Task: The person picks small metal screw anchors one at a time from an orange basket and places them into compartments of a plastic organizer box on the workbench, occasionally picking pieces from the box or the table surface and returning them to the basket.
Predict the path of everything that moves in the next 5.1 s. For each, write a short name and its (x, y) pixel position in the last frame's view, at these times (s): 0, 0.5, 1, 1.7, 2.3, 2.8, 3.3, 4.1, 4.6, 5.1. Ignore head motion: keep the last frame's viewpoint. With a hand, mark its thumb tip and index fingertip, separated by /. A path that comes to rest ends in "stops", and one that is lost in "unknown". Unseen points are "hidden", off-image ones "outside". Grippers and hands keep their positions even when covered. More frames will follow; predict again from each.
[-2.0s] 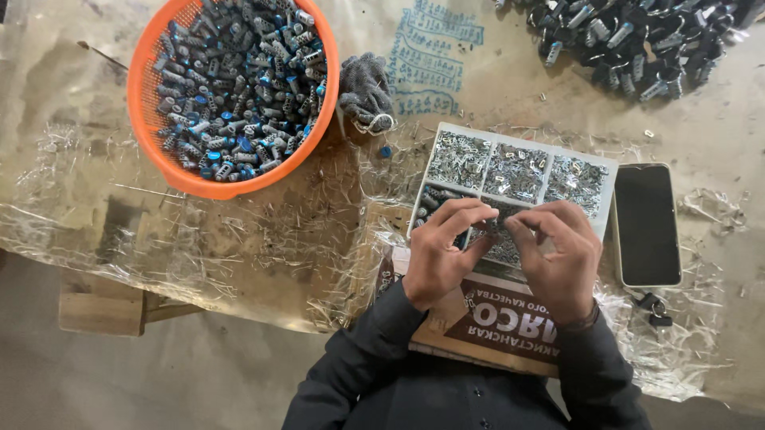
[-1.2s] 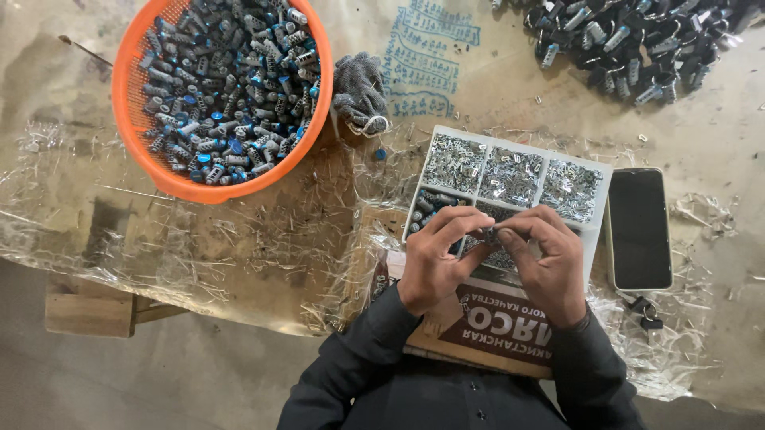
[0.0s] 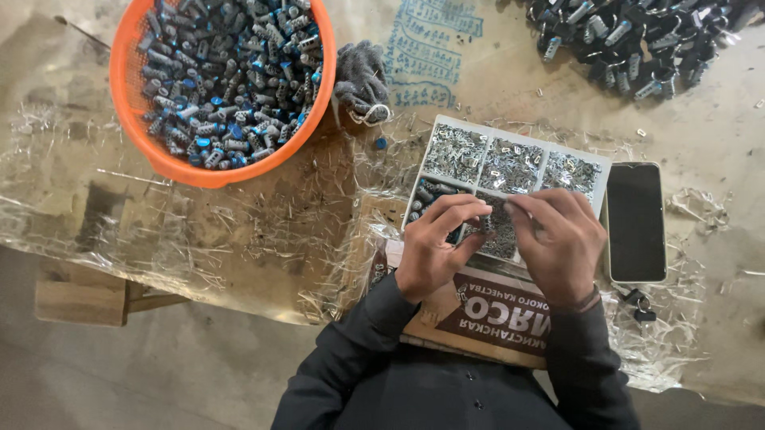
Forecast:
right hand: (506, 209)/(508, 201) (502, 224)/(500, 222) (504, 226)/(501, 222) (498, 233)/(500, 225) (504, 229)/(504, 225) (498, 222)/(506, 214) (501, 231)/(502, 223) (504, 232)/(503, 228) (505, 231)/(514, 222) (505, 221)/(508, 216)

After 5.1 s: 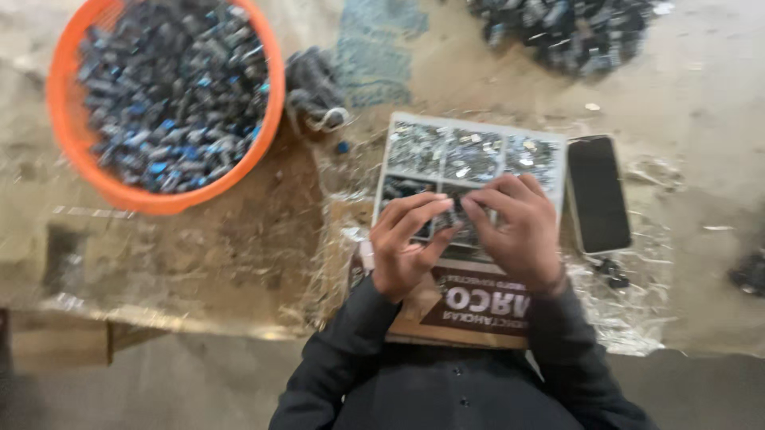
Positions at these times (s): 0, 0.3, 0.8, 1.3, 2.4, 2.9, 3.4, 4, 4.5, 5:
small gray slotted cylinder with blue cap: (451, 219) (448, 217) (451, 216) (451, 222) (359, 291) (403, 351) (459, 359) (464, 358) (470, 352) (447, 341)
left hand: (450, 226)/(443, 202) (452, 226)/(446, 200) (451, 226)/(448, 201) (454, 227)/(450, 206) (392, 305)/(351, 277) (415, 362)/(396, 342) (459, 374)/(460, 349) (465, 374)/(466, 342) (467, 362)/(470, 338) (450, 351)/(447, 329)
right hand: (471, 206)/(473, 201) (470, 221)/(470, 210) (465, 222)/(465, 213) (479, 212)/(476, 209) (486, 340)/(491, 329) (458, 360)/(454, 338) (482, 352)/(488, 350) (477, 352)/(485, 352) (474, 347)/(479, 332) (482, 331)/(490, 316)

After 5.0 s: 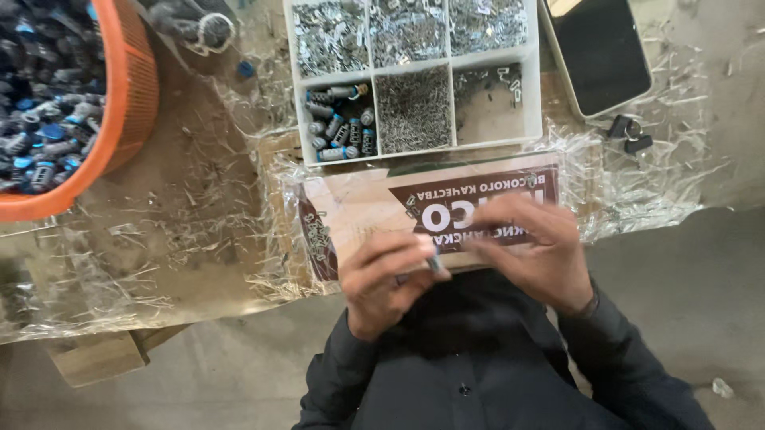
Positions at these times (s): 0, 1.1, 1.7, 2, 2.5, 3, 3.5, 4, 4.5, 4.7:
small gray slotted cylinder with blue cap: (434, 259) (418, 238) (420, 237) (418, 235) (425, 239) (424, 238) (423, 237) (424, 233) (408, 240) (412, 238)
bunch of flat silver metal wafers: hidden outside (525, 56) (545, 154) (518, 182) stops
bunch of flat silver metal wafers: hidden hidden hidden hidden hidden hidden hidden hidden (388, 17) (408, 18)
left hand: (441, 269)/(428, 246) (427, 247)/(413, 227) (428, 249)/(413, 225) (425, 243)/(411, 221) (430, 248)/(418, 227) (431, 248)/(416, 225) (430, 247)/(415, 225) (429, 241)/(417, 220) (420, 248)/(397, 226) (422, 247)/(401, 225)
right hand: (473, 237)/(479, 218) (483, 10)/(500, 1) (525, 69)/(530, 47) (554, 165)/(547, 139) (520, 203)/(513, 178) (512, 233)/(521, 209) (493, 214)/(548, 167) (505, 169)/(554, 120) (386, 43)/(391, 3) (403, 24)/(406, 5)

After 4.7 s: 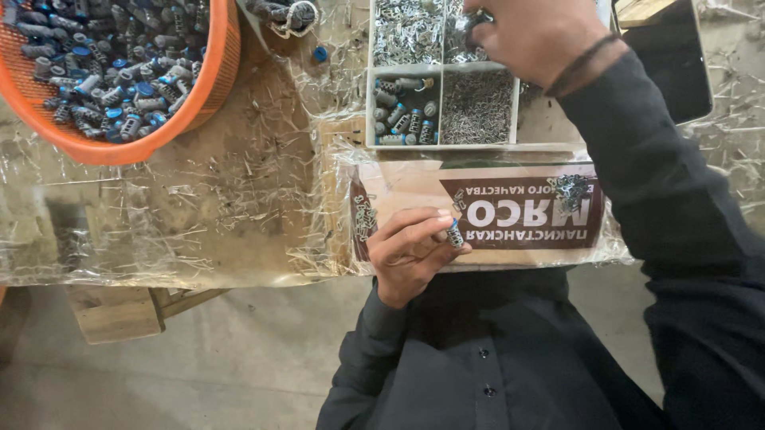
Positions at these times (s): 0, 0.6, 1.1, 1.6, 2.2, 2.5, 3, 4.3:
small gray slotted cylinder with blue cap: (454, 233) (455, 233) (443, 232) (435, 236) (427, 240) (428, 240) (436, 239) (517, 273)
bunch of flat silver metal wafers: (477, 26) (494, 71) (469, 198) (460, 207) (463, 203) stops
left hand: (462, 244)/(447, 219) (462, 246)/(446, 217) (455, 244)/(433, 221) (448, 247)/(425, 223) (445, 253)/(418, 229) (446, 253)/(416, 228) (451, 252)/(426, 228) (517, 289)/(512, 254)
right hand: (473, 31)/(477, 13) (500, 77)/(513, 71) (480, 225)/(457, 195) (483, 233)/(474, 205) (427, 237)/(439, 179) (455, 251)/(470, 211) (476, 225)/(493, 196) (532, 295)/(534, 271)

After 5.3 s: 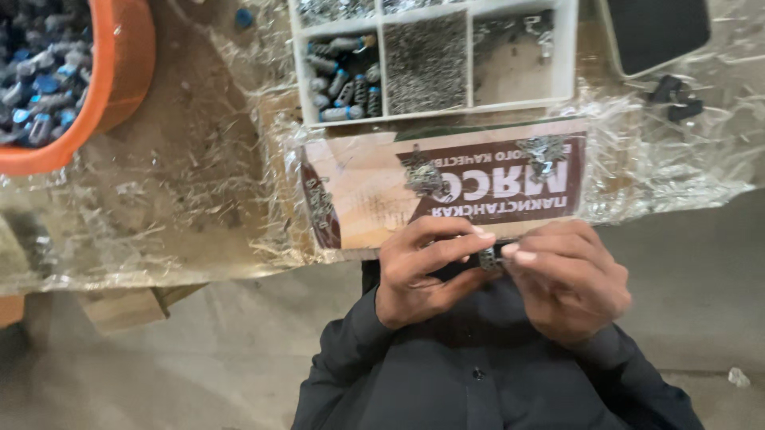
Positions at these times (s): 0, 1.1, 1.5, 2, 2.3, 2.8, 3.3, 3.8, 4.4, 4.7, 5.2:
small gray slotted cylinder with blue cap: (486, 254) (410, 241) (287, 262) (395, 254) (423, 253) (436, 247) (449, 244) (436, 239) (466, 248) (471, 246) (480, 246)
left hand: (492, 271)/(485, 238) (412, 256)/(387, 231) (314, 267)/(270, 256) (408, 267)/(387, 240) (422, 265)/(415, 234) (446, 266)/(425, 231) (451, 260)/(442, 234) (448, 249)/(434, 221) (471, 262)/(461, 231) (473, 264)/(465, 231) (479, 263)/(472, 229)
right hand: (504, 256)/(520, 255) (443, 240)/(446, 218) (358, 246)/(340, 187) (430, 274)/(433, 261) (442, 284)/(438, 267) (480, 237)/(479, 237) (467, 251)/(467, 236) (504, 242)/(543, 192) (510, 251)/(510, 243) (512, 235)/(512, 228) (494, 240)/(503, 235)

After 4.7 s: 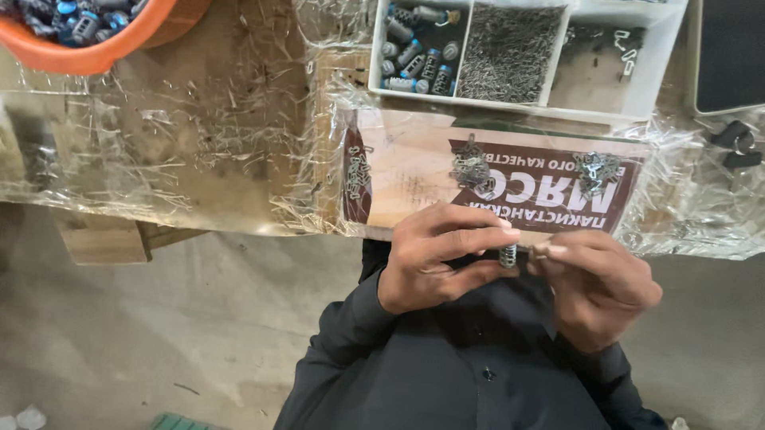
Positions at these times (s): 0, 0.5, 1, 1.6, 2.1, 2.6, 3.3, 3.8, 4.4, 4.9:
small gray slotted cylinder with blue cap: (508, 251) (512, 253) (510, 254) (307, 222) (376, 230) (469, 249) (473, 253) (487, 249) (519, 256) (505, 248)
left hand: (502, 269)/(509, 235) (507, 270)/(515, 234) (508, 268)/(521, 238) (331, 232)/(292, 210) (390, 243)/(367, 217) (468, 262)/(464, 229) (474, 267)/(475, 231) (488, 267)/(490, 229) (510, 275)/(521, 234) (502, 265)/(507, 229)
right hand: (543, 249)/(549, 242) (524, 251)/(537, 247) (523, 258)/(527, 237) (413, 231)/(413, 190) (455, 257)/(443, 245) (487, 265)/(495, 259) (490, 260)/(488, 248) (525, 253)/(587, 211) (529, 281)/(533, 271) (536, 259)/(544, 250)

